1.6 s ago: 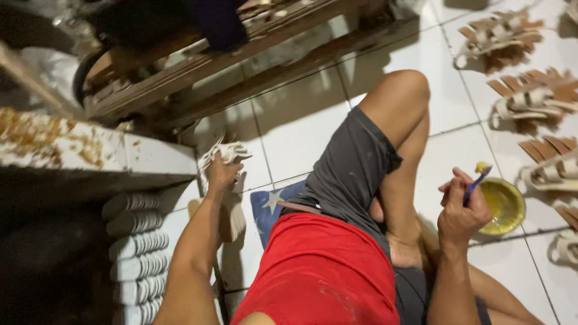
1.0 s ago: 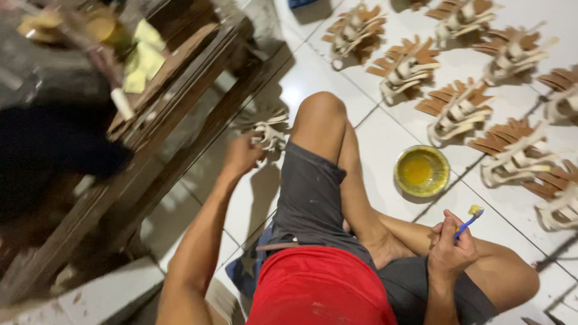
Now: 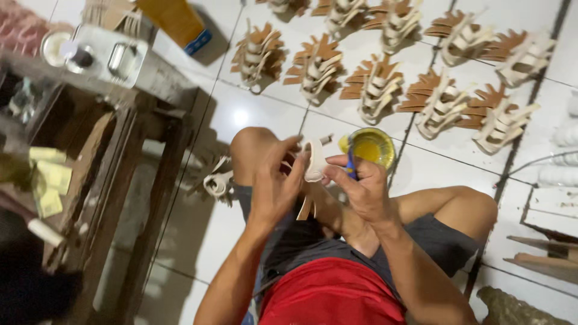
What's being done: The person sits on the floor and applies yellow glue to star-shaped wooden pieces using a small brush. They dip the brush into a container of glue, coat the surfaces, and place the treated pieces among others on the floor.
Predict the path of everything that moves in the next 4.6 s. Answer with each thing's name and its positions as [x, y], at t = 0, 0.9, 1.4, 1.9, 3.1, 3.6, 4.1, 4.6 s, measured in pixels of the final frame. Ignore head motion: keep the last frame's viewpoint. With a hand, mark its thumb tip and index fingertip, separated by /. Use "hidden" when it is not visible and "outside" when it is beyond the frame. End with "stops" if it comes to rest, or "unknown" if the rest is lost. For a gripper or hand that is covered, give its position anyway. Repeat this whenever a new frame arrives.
blue glue toothbrush: [350, 161] [396, 190] [453, 190] [405, 177] [446, 176] [398, 174] [390, 174] [411, 162]
star-shaped tan and cream sandal upper: [311, 176] [350, 201] [395, 208] [361, 200] [357, 199] [328, 194] [334, 206] [343, 210]
left hand: [306, 157]/[302, 140] [364, 198]/[357, 199] [367, 198]/[374, 185] [352, 188]/[357, 184] [361, 174]/[364, 165] [332, 165]/[341, 159] [342, 175]/[352, 166] [348, 192]/[355, 179]
right hand: [329, 170]/[326, 162] [380, 190]/[373, 181] [415, 198]/[419, 193] [382, 192]/[379, 186] [453, 196]/[452, 181] [401, 190]/[400, 172] [396, 187]/[390, 171] [419, 179]/[419, 161]

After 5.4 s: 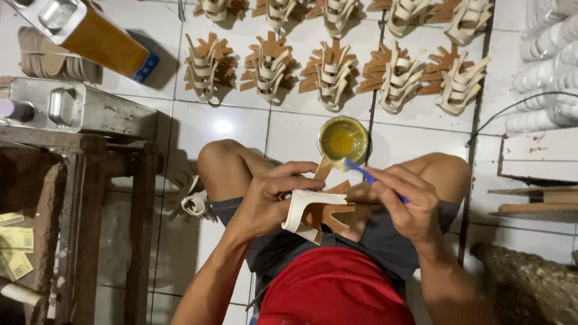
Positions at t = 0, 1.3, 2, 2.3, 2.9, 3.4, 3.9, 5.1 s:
blue glue toothbrush: [367, 175] [360, 170] [381, 180] [376, 154] [239, 195] [298, 167] [366, 167] [389, 155]
star-shaped tan and cream sandal upper: [316, 204] [317, 206] [312, 203] [304, 207] [196, 253] [219, 236] [296, 205] [342, 176]
left hand: [309, 203]/[321, 185] [313, 222]/[332, 192] [311, 198]/[325, 190] [308, 205]/[317, 194] [200, 259]/[199, 235] [228, 240]/[225, 220] [305, 211]/[312, 183] [300, 175]/[314, 166]
right hand: [371, 181]/[363, 170] [379, 178]/[368, 168] [388, 183]/[379, 176] [387, 170]/[382, 156] [256, 196]/[241, 187] [312, 174]/[304, 168] [381, 178]/[373, 168] [366, 167]/[366, 165]

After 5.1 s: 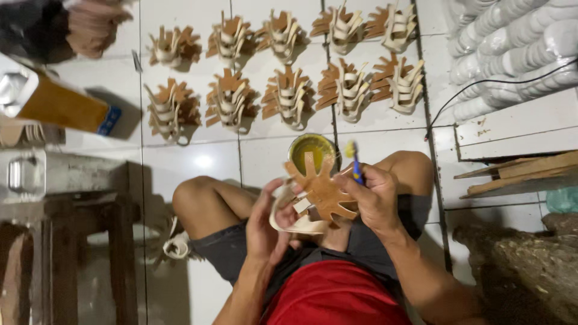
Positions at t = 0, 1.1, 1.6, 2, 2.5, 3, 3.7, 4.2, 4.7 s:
blue glue toothbrush: [356, 166] [402, 147] [342, 178] [339, 165] [339, 171] [340, 177] [335, 179] [318, 157] [399, 145]
star-shaped tan and cream sandal upper: [316, 194] [285, 198] [284, 213] [291, 216] [287, 198] [285, 200] [274, 194] [257, 196] [256, 180]
left hand: [275, 202]/[288, 190] [293, 198]/[295, 189] [299, 213]/[298, 184] [302, 217]/[305, 194] [297, 197]/[301, 192] [292, 198]/[298, 197] [280, 189]/[284, 174] [267, 196]/[277, 183] [261, 175]/[280, 180]
right hand: [338, 181]/[337, 179] [412, 164]/[405, 151] [354, 180]/[343, 168] [359, 175]/[351, 162] [357, 183]/[349, 170] [361, 183]/[353, 170] [349, 185]/[344, 172] [334, 163]/[333, 163] [403, 161]/[400, 152]

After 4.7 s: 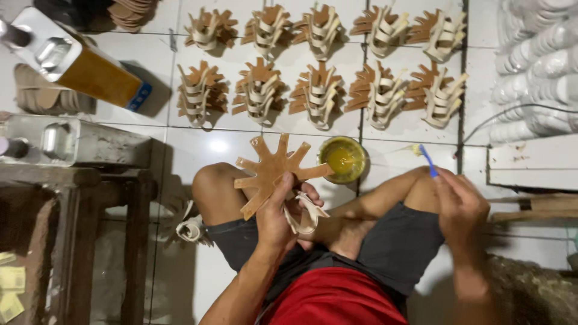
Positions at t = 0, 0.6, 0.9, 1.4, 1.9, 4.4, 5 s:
blue glue toothbrush: [430, 164] [359, 182] [370, 165] [363, 202] [358, 187] outside [392, 138]
star-shaped tan and cream sandal upper: [280, 181] [287, 180] [289, 181] [271, 185] [277, 184] outside [438, 24]
left hand: [285, 176]/[304, 184] [293, 177]/[312, 188] [296, 180]/[319, 191] [310, 188]/[303, 195] [315, 191]/[306, 189] [290, 161]/[287, 155] [201, 221]/[193, 208]
right hand: [432, 181]/[430, 172] [374, 196]/[372, 182] [387, 185]/[383, 171] [377, 214]/[372, 201] [378, 199]/[373, 186] outside [381, 136]/[386, 122]

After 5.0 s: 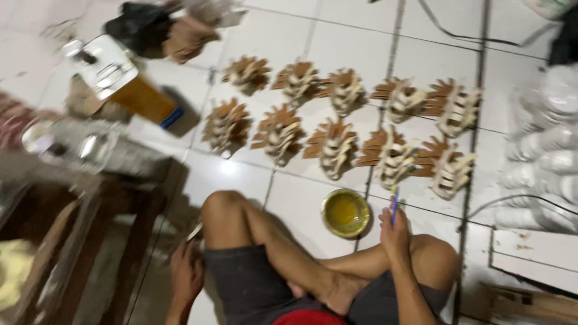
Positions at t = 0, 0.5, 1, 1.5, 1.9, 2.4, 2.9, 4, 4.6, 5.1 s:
blue glue toothbrush: [395, 207] [370, 222] [293, 250] [311, 236] [320, 243] [317, 252] [331, 248] [388, 258] [391, 257] [407, 269]
star-shaped tan and cream sandal upper: hidden [177, 265] [251, 253] [268, 260] [289, 282] [285, 291] [297, 290] [319, 267] [284, 272] [281, 277]
left hand: [195, 253]/[191, 239] [173, 268]/[176, 259] [233, 242]/[234, 220] [259, 261]/[265, 241] [292, 283]/[296, 265] [300, 286]/[290, 289] [309, 283]/[307, 286] [277, 269]/[279, 257] [275, 279]/[271, 258] [263, 275]/[265, 261]
right hand: [384, 203]/[390, 190] [357, 218]/[358, 205] [272, 263]/[276, 233] [289, 248]/[287, 239] [302, 253]/[302, 253] [303, 265]/[309, 266] [314, 262]/[314, 258] [351, 260]/[353, 257] [362, 253]/[360, 255] [379, 273]/[378, 280]

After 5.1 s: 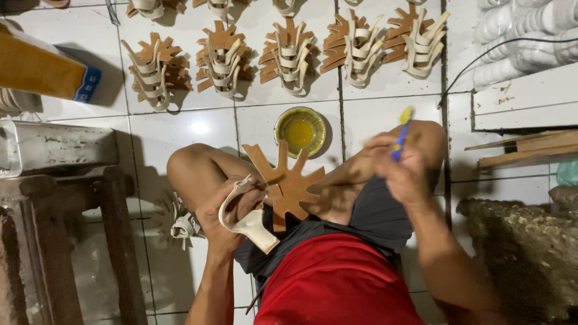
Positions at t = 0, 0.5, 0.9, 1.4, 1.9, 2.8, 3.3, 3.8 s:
blue glue toothbrush: [400, 140] [367, 158] [356, 155] [358, 159] [373, 142] [336, 124] [367, 145] [369, 167]
star-shaped tan and cream sandal upper: [275, 191] [283, 202] [276, 203] [271, 210] [284, 207] [248, 178] [307, 133] hidden
left hand: [257, 196]/[253, 182] [286, 211]/[284, 195] [283, 218]/[292, 210] [278, 223]/[281, 210] [282, 201]/[281, 189] [247, 146]/[246, 131] [306, 144]/[312, 137] unknown
right hand: [374, 154]/[373, 161] [334, 169]/[330, 164] [319, 173]/[316, 160] [323, 171]/[316, 177] [342, 148]/[336, 157] [335, 123]/[334, 111] [317, 154]/[329, 166] [375, 181]/[368, 187]

